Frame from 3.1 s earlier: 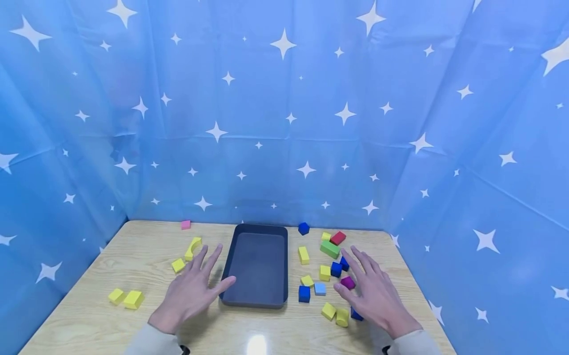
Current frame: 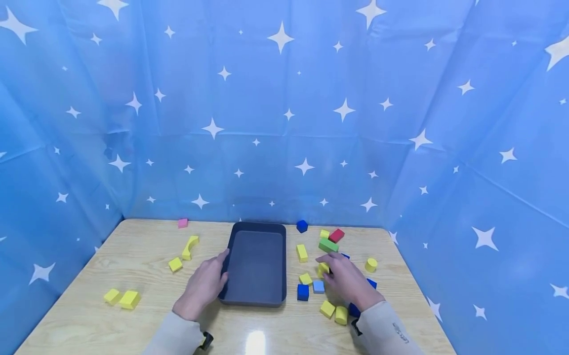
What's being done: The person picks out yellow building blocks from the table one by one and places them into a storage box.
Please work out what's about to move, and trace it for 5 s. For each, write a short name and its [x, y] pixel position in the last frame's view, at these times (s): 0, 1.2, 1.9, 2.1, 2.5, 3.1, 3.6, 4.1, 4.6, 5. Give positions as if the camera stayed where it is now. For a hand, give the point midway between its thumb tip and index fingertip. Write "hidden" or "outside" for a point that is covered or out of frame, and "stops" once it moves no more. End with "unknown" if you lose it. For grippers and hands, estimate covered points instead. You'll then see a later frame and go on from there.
yellow cube block: [323, 269] [323, 270] [321, 267] [319, 267] [312, 263] [286, 260] [270, 259] [261, 250] [255, 242] [256, 242]
right hand: [327, 269] [327, 270] [326, 268] [326, 267] [316, 263] [291, 260] [275, 260] [264, 249] [259, 241] [260, 242]

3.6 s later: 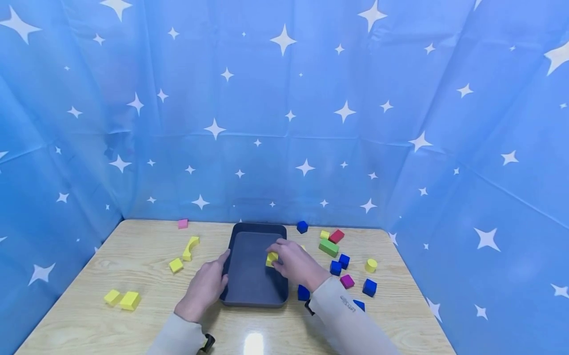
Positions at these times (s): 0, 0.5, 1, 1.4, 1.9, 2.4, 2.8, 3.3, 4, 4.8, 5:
yellow cube block: [271, 259] [262, 250] [256, 242] stops
right hand: [276, 260] [265, 249] [260, 241] [261, 243] [261, 240] [262, 238] [275, 237] [290, 238] [307, 249] [311, 255] [310, 257]

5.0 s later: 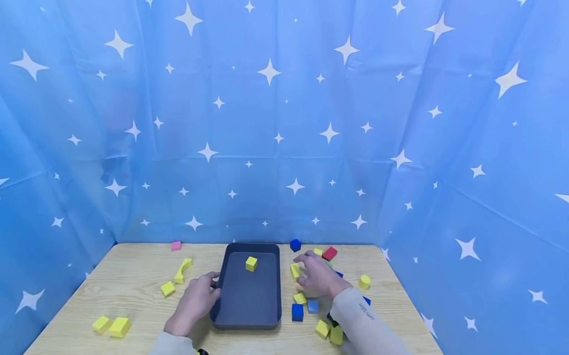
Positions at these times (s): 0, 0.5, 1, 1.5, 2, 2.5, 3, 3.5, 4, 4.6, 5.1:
yellow rectangular block: [295, 271] [294, 271] [293, 270] [294, 268] [293, 269] [294, 265] [286, 254] [271, 253] [262, 259] [256, 263] [258, 263]
right hand: [302, 272] [297, 271] [297, 272] [297, 271] [297, 271] [297, 267] [289, 257] [274, 255] [268, 267] [260, 268] [261, 269]

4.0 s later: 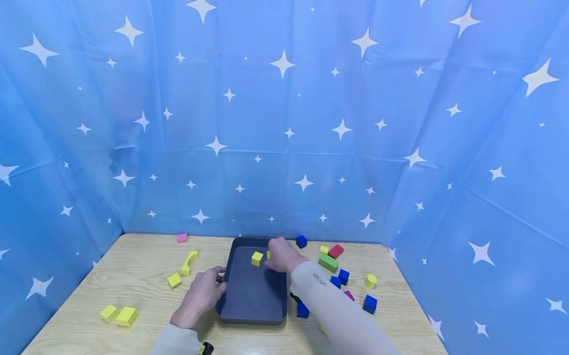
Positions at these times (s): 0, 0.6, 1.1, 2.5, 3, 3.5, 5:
right hand: [275, 263] [267, 265] [267, 265] [294, 251] [317, 257] [350, 262] [373, 278]

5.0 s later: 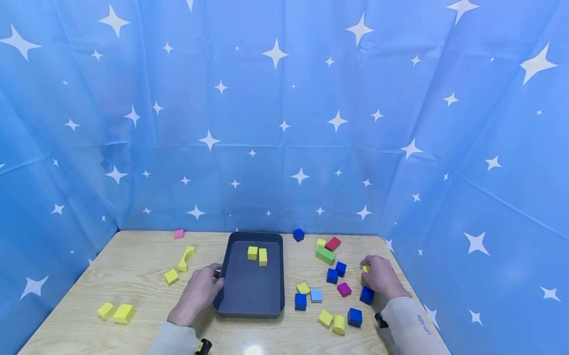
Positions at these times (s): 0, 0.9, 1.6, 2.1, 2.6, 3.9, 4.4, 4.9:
yellow cylinder block: [365, 268] [354, 259] [329, 256] [302, 255] [283, 259] [262, 283] stops
right hand: [370, 270] [356, 259] [330, 257] [304, 257] [285, 260] [266, 284] [265, 281] [273, 270]

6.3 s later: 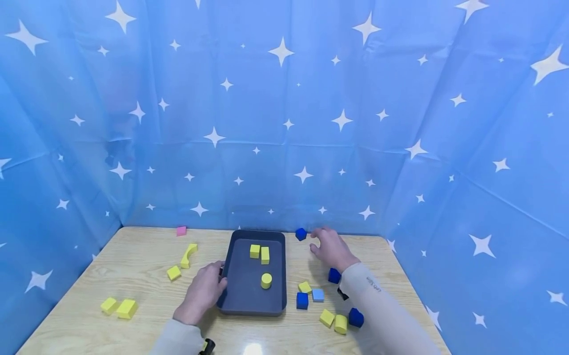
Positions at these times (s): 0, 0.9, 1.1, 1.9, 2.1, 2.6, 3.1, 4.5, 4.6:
small yellow block: hidden [321, 242] [321, 242] [321, 247] [320, 246] [316, 244] [308, 245] [278, 260] [277, 262]
right hand: [318, 242] [327, 240] [327, 242] [325, 249] [324, 248] [320, 246] [311, 248] [281, 262] [280, 265]

